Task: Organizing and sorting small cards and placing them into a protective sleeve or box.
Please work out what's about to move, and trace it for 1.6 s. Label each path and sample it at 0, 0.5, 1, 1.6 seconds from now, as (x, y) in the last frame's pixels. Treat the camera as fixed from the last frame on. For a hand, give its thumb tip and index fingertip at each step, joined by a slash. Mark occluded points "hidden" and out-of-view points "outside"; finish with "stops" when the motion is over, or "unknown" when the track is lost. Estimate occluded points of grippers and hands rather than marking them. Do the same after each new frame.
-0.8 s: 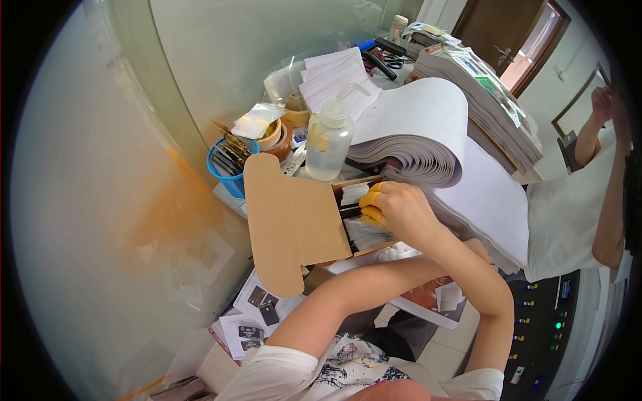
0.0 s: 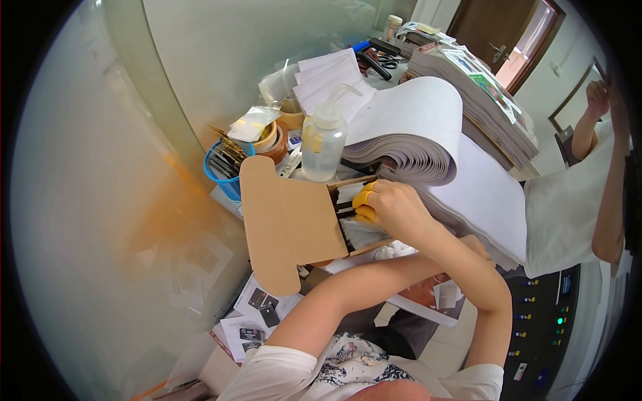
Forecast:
small brown card in clear sleeve: hidden hidden (360, 194) (499, 226)
left hand: (469, 270)/(473, 265) (468, 267)/(471, 262) (487, 270)/(495, 256) (496, 198)/(512, 217)
right hand: (372, 209)/(369, 204) (365, 210)/(367, 205) (380, 194)/(378, 187) (521, 230)/(523, 220)

